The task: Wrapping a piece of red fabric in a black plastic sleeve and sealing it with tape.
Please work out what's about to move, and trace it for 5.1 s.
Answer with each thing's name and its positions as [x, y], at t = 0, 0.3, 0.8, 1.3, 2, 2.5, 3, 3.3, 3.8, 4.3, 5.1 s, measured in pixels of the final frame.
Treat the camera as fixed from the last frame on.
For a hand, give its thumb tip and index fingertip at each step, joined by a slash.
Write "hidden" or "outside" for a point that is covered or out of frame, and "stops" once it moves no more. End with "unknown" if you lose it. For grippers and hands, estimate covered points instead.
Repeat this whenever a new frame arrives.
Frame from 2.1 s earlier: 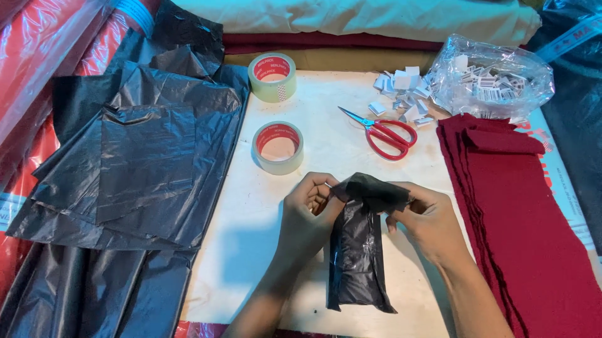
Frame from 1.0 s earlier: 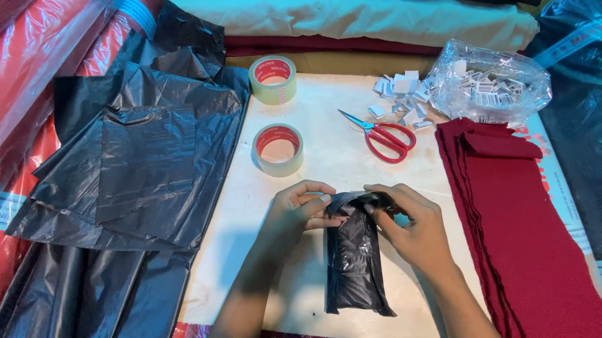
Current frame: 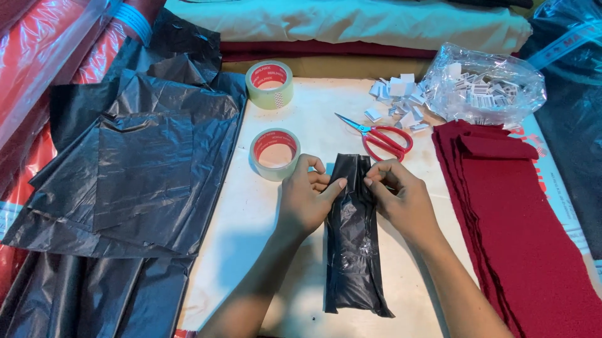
black plastic-wrapped package: [354, 239] [354, 237] [355, 233] [355, 234] [356, 232] [355, 230] [355, 238] [353, 244] [354, 247] [356, 250] [355, 254]
left hand: [340, 180]/[322, 173] [338, 179]/[336, 173] [336, 183]/[343, 167] [331, 180]/[325, 156] [338, 178]/[339, 167] [336, 179]/[331, 157] [340, 180]/[339, 175] [332, 189]/[338, 184] [336, 199]/[341, 192] [338, 217]/[344, 209] [338, 216]/[331, 202]
right hand: [368, 184]/[366, 178] [367, 183]/[362, 174] [369, 185]/[350, 173] [373, 190]/[349, 178] [369, 179]/[368, 171] [366, 192]/[397, 143] [371, 194]/[367, 189] [376, 202]/[367, 187] [379, 212]/[369, 202] [376, 230]/[363, 212] [379, 233]/[364, 219]

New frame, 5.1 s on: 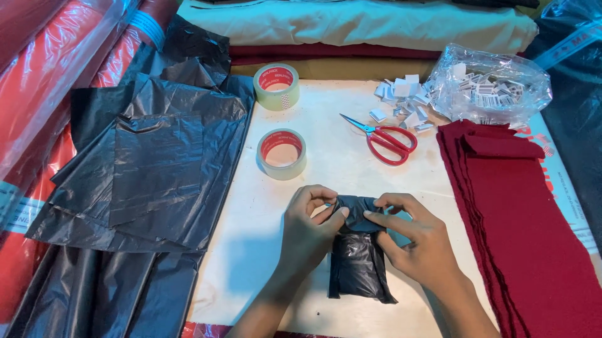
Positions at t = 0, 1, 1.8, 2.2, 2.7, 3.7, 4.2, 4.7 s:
left hand: [342, 211]/[335, 198] [340, 198]/[348, 192] [345, 217]/[344, 203] [341, 220]/[334, 210] [338, 228]/[333, 215] [360, 301]/[353, 243] stops
right hand: [382, 229]/[367, 215] [392, 234]/[372, 215] [399, 242]/[370, 220] [399, 245]/[371, 224] [378, 237]/[372, 223] [386, 249]/[380, 241] [356, 232]/[351, 187] [340, 226]/[331, 189]

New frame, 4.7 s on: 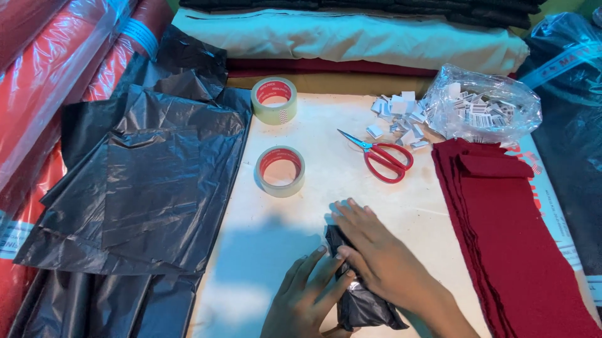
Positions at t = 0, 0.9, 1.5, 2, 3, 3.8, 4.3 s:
black plastic-wrapped package: [362, 289] [362, 256] stops
clear tape roll with red core: [280, 171] [283, 165] [328, 165] [334, 179] [330, 229] [340, 232] [334, 226]
left hand: [359, 328]/[354, 268] [306, 199]/[305, 159] [344, 187]/[321, 131] [353, 205]/[348, 158] [350, 233]/[329, 183] [344, 214]/[360, 182] [336, 213]/[346, 176]
right hand: [341, 251]/[331, 212] [371, 163]/[351, 169] [368, 176]/[371, 155] [364, 182]/[365, 174] [361, 192]/[364, 191] [366, 187]/[370, 175] [389, 176]/[388, 152]

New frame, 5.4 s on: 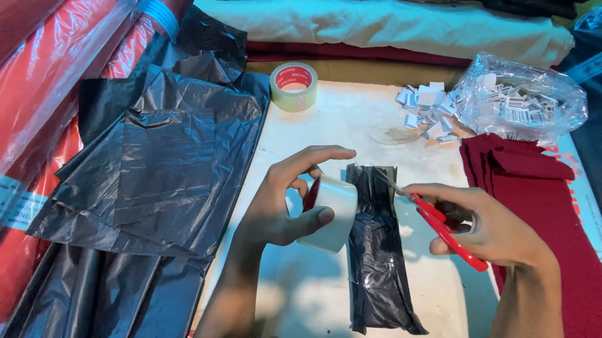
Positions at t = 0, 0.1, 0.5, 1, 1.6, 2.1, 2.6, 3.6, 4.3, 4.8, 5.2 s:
clear tape roll with red core: [328, 214] [331, 218] [344, 229] [332, 225] [297, 163] [288, 165] stops
red-handled scissors: [428, 216] [425, 220] [414, 222] [419, 214] [422, 164] [427, 164] stops
left hand: [332, 213]/[351, 157] [337, 215]/[358, 164] [354, 230]/[374, 177] [333, 217]/[364, 159] [311, 186]/[321, 143] [339, 179]/[372, 162] [360, 185]/[366, 163] [368, 176]/[367, 184] [372, 187]/[372, 186] [371, 194]/[373, 175] [361, 204]/[368, 190]
right hand: [423, 245]/[401, 194] [420, 252]/[396, 201] [414, 251]/[390, 202] [421, 244]/[401, 198] [428, 177]/[436, 161] [407, 182]/[399, 177] [387, 197]/[385, 186] [380, 195]/[376, 179] [380, 190]/[379, 186] [383, 202]/[384, 195] [387, 198]/[388, 190]

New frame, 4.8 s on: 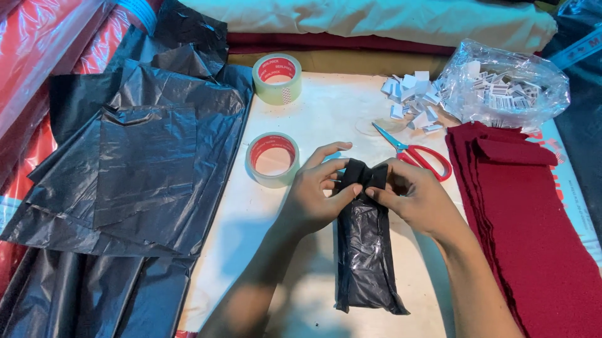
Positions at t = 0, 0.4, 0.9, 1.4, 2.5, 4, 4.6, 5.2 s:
black plastic-wrapped package: [364, 238] [366, 236] [366, 234] [366, 247] [368, 248] [368, 251] stops
left hand: [357, 186]/[358, 167] [347, 196]/[354, 182] [348, 190]/[349, 182] [351, 190]/[355, 188] [348, 182]/[353, 178] [347, 198]/[345, 184] [351, 198]/[342, 183] [348, 212]/[349, 199]
right hand: [370, 194]/[371, 186] [373, 189]/[375, 182] [374, 187]/[377, 182] [385, 198]/[375, 191] [373, 201]/[374, 189] [379, 221]/[383, 212] [379, 212]/[373, 200] [382, 218]/[372, 206]

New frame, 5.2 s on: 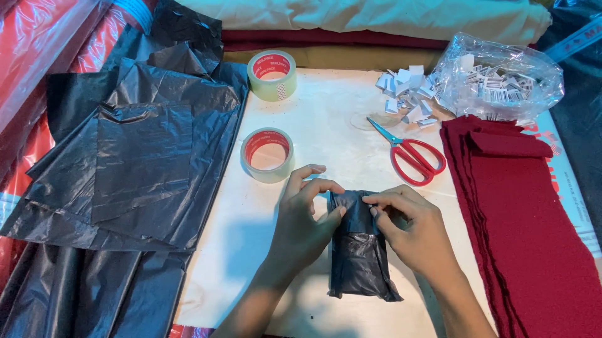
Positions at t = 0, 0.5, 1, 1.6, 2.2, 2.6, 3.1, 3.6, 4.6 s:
black plastic-wrapped package: [359, 245] [361, 249] [364, 254] [364, 256] [362, 257] [363, 258] [362, 257] [362, 255] [383, 217]
left hand: [340, 204]/[341, 191] [347, 211]/[364, 210] [349, 230]/[356, 231] [354, 235]/[354, 236] [350, 235]/[351, 234] [355, 250]/[351, 242] [354, 250]/[347, 244] [346, 246]/[343, 246] [315, 211]/[316, 207]
right hand: [375, 211]/[366, 198] [378, 225]/[358, 205] [390, 218]/[371, 217] [381, 207]/[385, 204] [370, 236]/[374, 231] [364, 245]/[366, 239] [363, 244]/[355, 224] [373, 242]/[372, 239] [390, 229]/[404, 210]

